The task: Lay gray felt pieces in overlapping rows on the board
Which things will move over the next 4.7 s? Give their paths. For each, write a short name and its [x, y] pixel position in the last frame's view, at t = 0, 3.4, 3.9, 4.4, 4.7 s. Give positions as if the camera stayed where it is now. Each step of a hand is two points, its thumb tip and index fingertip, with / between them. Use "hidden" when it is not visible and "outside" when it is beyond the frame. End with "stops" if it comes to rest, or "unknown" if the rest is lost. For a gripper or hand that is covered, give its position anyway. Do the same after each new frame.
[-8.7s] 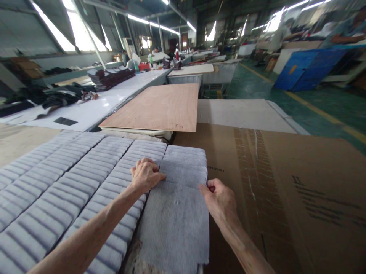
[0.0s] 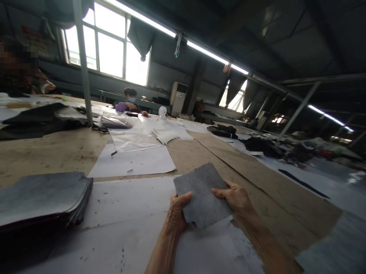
bundle of notched gray felt pieces: [201, 196] hidden [201, 206] [214, 211] [215, 212]

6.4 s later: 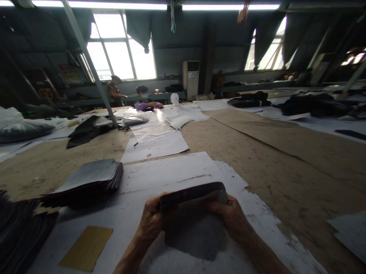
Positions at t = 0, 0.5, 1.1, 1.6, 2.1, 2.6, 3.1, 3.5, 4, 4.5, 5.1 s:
left hand: [178, 211]/[177, 202] [176, 204]/[177, 194] [178, 205]/[178, 196] [183, 207]/[181, 195] [178, 201]/[178, 199] [177, 200]/[179, 198] [175, 199]/[179, 198] [179, 207]/[178, 200] [180, 211]/[178, 199] [179, 202]/[179, 198] [168, 189]/[176, 194]
right hand: [204, 202]/[204, 201] [209, 194]/[206, 196] [204, 198]/[203, 198] [207, 192]/[204, 195] [205, 201]/[209, 197] [205, 201]/[206, 194] [203, 206]/[202, 195] [205, 206]/[204, 198] [206, 205]/[204, 198] [205, 204]/[205, 201] [206, 197]/[203, 196]

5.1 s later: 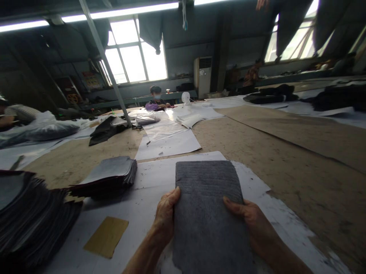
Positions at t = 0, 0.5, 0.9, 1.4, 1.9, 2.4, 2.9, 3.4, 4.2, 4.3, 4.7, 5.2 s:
bundle of notched gray felt pieces: [209, 216] [210, 220] [210, 217] [207, 227] [205, 225] [202, 211] [201, 220] [202, 220] [206, 222] [208, 226] [203, 219] [202, 208]
left hand: [181, 188]/[189, 194] [195, 201]/[192, 194] [195, 202]/[195, 193] [192, 202]/[193, 187] [192, 202]/[194, 189] [190, 197]/[191, 183] [191, 198]/[193, 188] [193, 195]/[193, 190] [193, 198]/[192, 191] [192, 198]/[191, 190] [192, 195]/[192, 183] [188, 196]/[187, 182]
right hand: [222, 198]/[218, 198] [228, 200]/[227, 192] [237, 188]/[227, 189] [189, 190]/[189, 160] [177, 164]/[178, 161] [218, 168]/[220, 168] [181, 176]/[181, 181] [181, 176]/[180, 176] [179, 184]/[181, 188] [180, 184]/[181, 189] [183, 178]/[180, 177] [230, 174]/[230, 178]

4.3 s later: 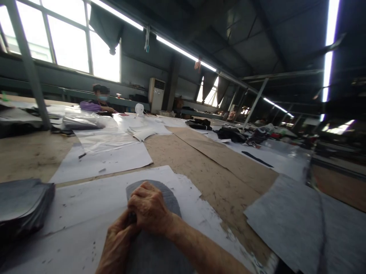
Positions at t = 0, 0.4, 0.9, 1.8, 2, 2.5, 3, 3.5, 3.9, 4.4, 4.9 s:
bundle of notched gray felt pieces: [157, 244] [154, 238] [153, 226] [154, 233] [154, 231] [155, 227] [155, 239] [158, 228] [163, 225] [163, 225] [162, 229]
left hand: [142, 218]/[141, 208] [142, 215]/[143, 201] [139, 217]/[139, 200] [138, 215]/[137, 200] [139, 215]/[137, 201] [141, 214]/[144, 206] [139, 219]/[143, 211] [140, 222]/[141, 209] [146, 226]/[146, 216] [138, 226]/[139, 213] [141, 226]/[139, 219]
right hand: [129, 205]/[130, 210] [135, 197]/[130, 196] [177, 185]/[176, 188] [177, 194]/[169, 194] [170, 207]/[172, 182] [168, 208]/[169, 196] [165, 217]/[166, 199] [170, 215]/[175, 213] [174, 213]/[176, 208] [174, 217]/[175, 206] [175, 218]/[174, 206]

